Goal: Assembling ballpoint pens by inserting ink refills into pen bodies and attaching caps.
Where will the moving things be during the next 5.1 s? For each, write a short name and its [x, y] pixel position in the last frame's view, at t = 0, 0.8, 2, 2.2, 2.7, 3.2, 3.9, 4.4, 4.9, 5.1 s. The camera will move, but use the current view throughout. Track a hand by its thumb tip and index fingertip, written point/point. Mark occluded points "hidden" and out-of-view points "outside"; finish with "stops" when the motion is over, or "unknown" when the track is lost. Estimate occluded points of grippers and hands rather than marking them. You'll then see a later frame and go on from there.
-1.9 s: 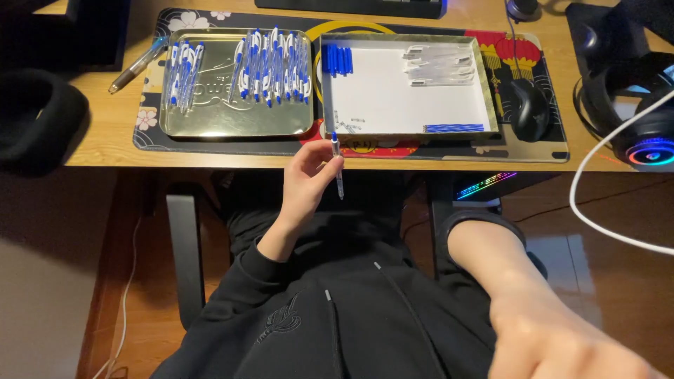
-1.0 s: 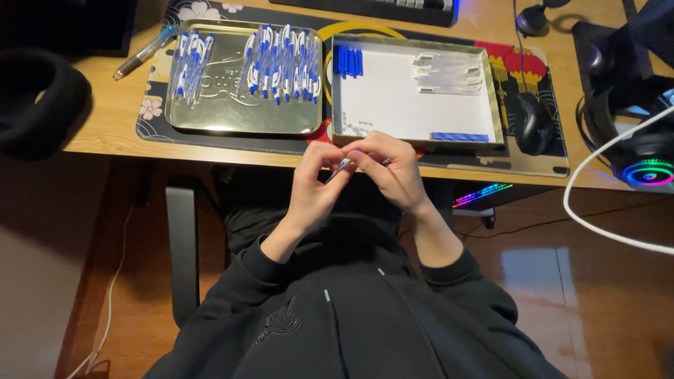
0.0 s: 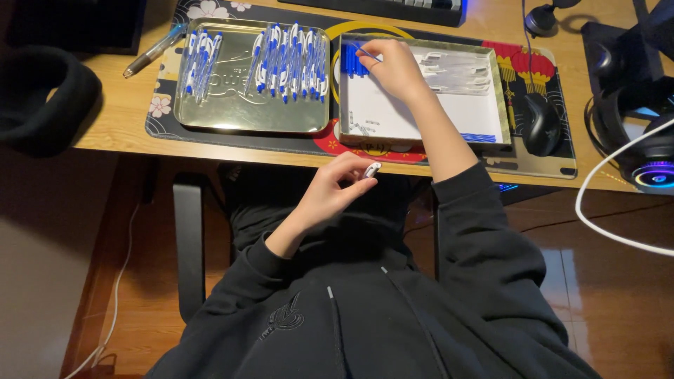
thin blue ink refill: hidden hidden [510, 64] [459, 84] hidden hidden [423, 127] [390, 112] [390, 118] [384, 154]
clear pen barrel with white clip: [371, 172] [349, 162] [464, 56] [443, 74] [482, 67] [461, 59] hidden hidden hidden hidden
small metal spring: hidden hidden [365, 132] [365, 133] [360, 133] [360, 134] [368, 132] [383, 125] hidden hidden
left hand: [373, 181]/[378, 171] [325, 141]/[326, 127] [342, 152]/[350, 153] [341, 151]/[349, 153] [341, 148]/[347, 153] [342, 148]/[348, 152] [342, 150]/[349, 151] [343, 152]/[350, 153] [346, 150]/[349, 157] [345, 151]/[356, 152]
right hand: [359, 58]/[356, 56] [363, 113]/[354, 115] [460, 54]/[451, 43] [450, 84]/[443, 67] [480, 57]/[470, 45] unknown

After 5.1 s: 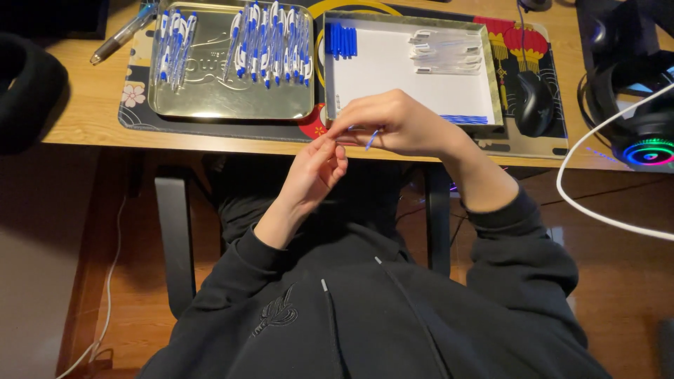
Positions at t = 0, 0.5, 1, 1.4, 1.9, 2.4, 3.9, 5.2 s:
thin blue ink refill: [373, 139] [454, 72] [456, 89] [455, 90] [463, 80] [468, 117] [416, 117] [375, 156]
blue ink refill: [342, 134] [452, 85] [452, 113] [459, 118] hidden hidden hidden hidden
clear pen barrel with white clip: hidden hidden hidden hidden hidden [215, 51] [343, 135] [323, 142]
blue pen plunger: hidden hidden hidden hidden hidden hidden [354, 113] [317, 103]
left hand: [333, 137]/[344, 137] [327, 131]/[344, 128] [323, 130]/[339, 127] [294, 114]/[308, 114] [217, 64]/[208, 52] [208, 75]/[204, 73] [337, 140]/[344, 130] [319, 125]/[321, 112]
right hand: [344, 142]/[328, 131] [444, 90]/[449, 88] [455, 106]/[457, 107] [455, 104]/[460, 115] [448, 83]/[441, 93] [446, 108]/[433, 117] [403, 112]/[378, 120] [353, 142]/[341, 134]

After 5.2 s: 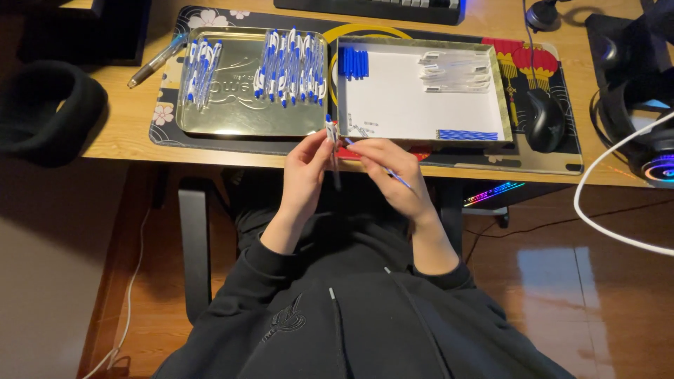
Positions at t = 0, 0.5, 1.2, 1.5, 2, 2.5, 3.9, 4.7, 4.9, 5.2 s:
thin blue ink refill: [383, 168] [385, 175] [380, 176] [395, 163] [406, 149] [391, 147] [453, 137] hidden hidden hidden
clear pen barrel with white clip: [334, 156] [349, 160] [345, 155] [353, 160] [352, 167] [360, 170] [374, 173] stops
blue pen plunger: [329, 119] [333, 130] [322, 129] [333, 144] [339, 143] [367, 162] [402, 139] [355, 59] [350, 60] [360, 64]
left hand: [330, 140]/[333, 128] [346, 151]/[343, 139] [340, 146]/[335, 135] [353, 158]/[351, 147] [356, 160]/[352, 152] [371, 178]/[361, 168] [374, 182]/[374, 172] stops
right hand: [362, 155]/[350, 148] [356, 166]/[350, 159] [354, 163]/[349, 158] [363, 157]/[356, 153] [391, 144]/[374, 151] [365, 155]/[358, 145] [415, 129]/[411, 126] [354, 66]/[352, 66] [351, 68]/[346, 63] [357, 67]/[353, 63]

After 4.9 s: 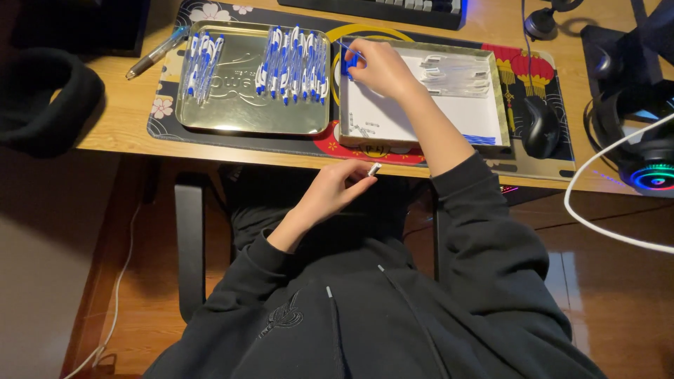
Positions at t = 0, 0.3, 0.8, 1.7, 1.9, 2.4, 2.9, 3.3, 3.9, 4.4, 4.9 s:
thin blue ink refill: hidden hidden [367, 132] [397, 88] [428, 64] [527, 30] [503, 33] [469, 43] [393, 94] [421, 69] [390, 103]
clear pen barrel with white clip: [374, 171] [373, 169] [330, 141] [373, 97] [400, 65] [463, 45] [467, 25] [470, 55] hidden hidden hidden
blue ink refill: hidden hidden hidden [350, 137] [354, 131] [347, 125] [351, 123] [351, 123] [357, 132] [355, 128] [350, 125]
small metal spring: hidden hidden hidden hidden hidden hidden [357, 110] [358, 109] [366, 118] [380, 101] [382, 125]
left hand: [373, 183]/[375, 173] [372, 179]/[373, 172] [318, 135]/[316, 123] [346, 150]/[356, 140] [348, 153]/[361, 144] [344, 148]/[356, 144] [346, 148]/[359, 145] [345, 146]/[359, 146] [350, 151]/[363, 150] [346, 149]/[361, 149] [341, 146]/[356, 145]
right hand: [354, 69]/[349, 63] [361, 69]/[356, 65] [353, 148]/[346, 140] [361, 111]/[361, 104] [387, 78]/[385, 78] [482, 26]/[470, 18] [478, 40]/[479, 38] [471, 51]/[468, 41] [367, 110]/[361, 110] [384, 96]/[380, 98] [386, 128]/[381, 123]

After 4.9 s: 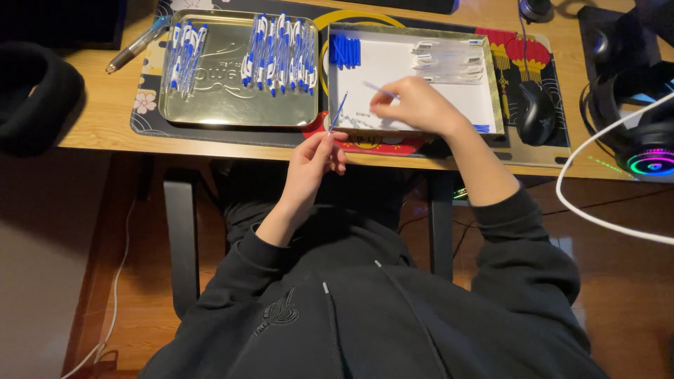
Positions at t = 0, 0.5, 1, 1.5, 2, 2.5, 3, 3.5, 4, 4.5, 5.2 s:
thin blue ink refill: [379, 89] [421, 85] [462, 80] [459, 98] [439, 83] [456, 131] [456, 124] [441, 126] [441, 125] [419, 128] [416, 129]
blue ink refill: [338, 114] [367, 120] [472, 109] [460, 122] hidden hidden hidden hidden hidden hidden hidden
blue and white ballpoint pen: hidden hidden hidden hidden hidden hidden hidden hidden [224, 68] [378, 138] [371, 148]
left hand: [330, 136]/[345, 135] [346, 148]/[354, 126] [353, 149]/[357, 125] [351, 149]/[360, 131] [348, 149]/[357, 130] [347, 150]/[356, 132] [286, 91]/[275, 68] [251, 80]/[248, 83] [235, 88]/[226, 68] [344, 150]/[354, 136] [363, 163]/[365, 143]
right hand: [376, 115]/[371, 111] [370, 118]/[360, 116] [451, 100]/[451, 100] [447, 117]/[454, 118] [433, 98]/[426, 99] [437, 132]/[422, 134] [431, 124]/[417, 127] [415, 126]/[403, 131] [414, 126]/[401, 130] [393, 129]/[379, 123] [382, 139]/[380, 132]

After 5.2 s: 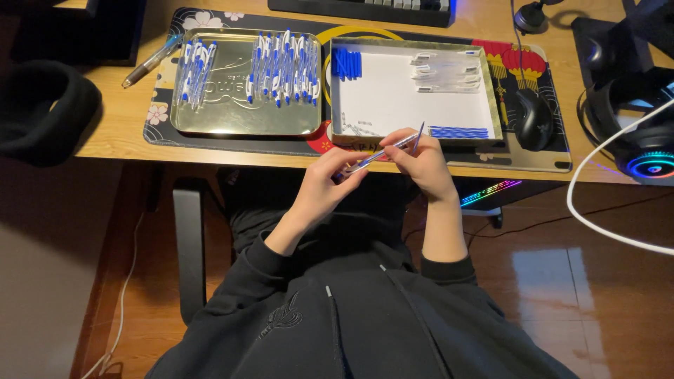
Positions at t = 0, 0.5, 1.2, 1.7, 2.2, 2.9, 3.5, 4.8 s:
thin blue ink refill: [418, 138] [414, 144] [399, 143] [402, 140] [392, 152] [380, 171] [375, 177] [405, 162]
blue and white ballpoint pen: [374, 157] [358, 157] [328, 147] [340, 149] [322, 148] [345, 160] [338, 153] [352, 159]
left hand: [367, 171]/[368, 152] [350, 162]/[352, 147] [329, 143]/[337, 153] [332, 144]/[348, 154] [316, 137]/[331, 139] [335, 142]/[337, 133] [336, 145]/[333, 132] [362, 167]/[352, 158]
right hand: [385, 148]/[383, 141] [381, 151]/[375, 151] [417, 128]/[384, 140] [393, 132]/[375, 145] [370, 143]/[365, 138] [345, 159]/[343, 152] [345, 158]/[341, 153] [356, 151]/[353, 143]

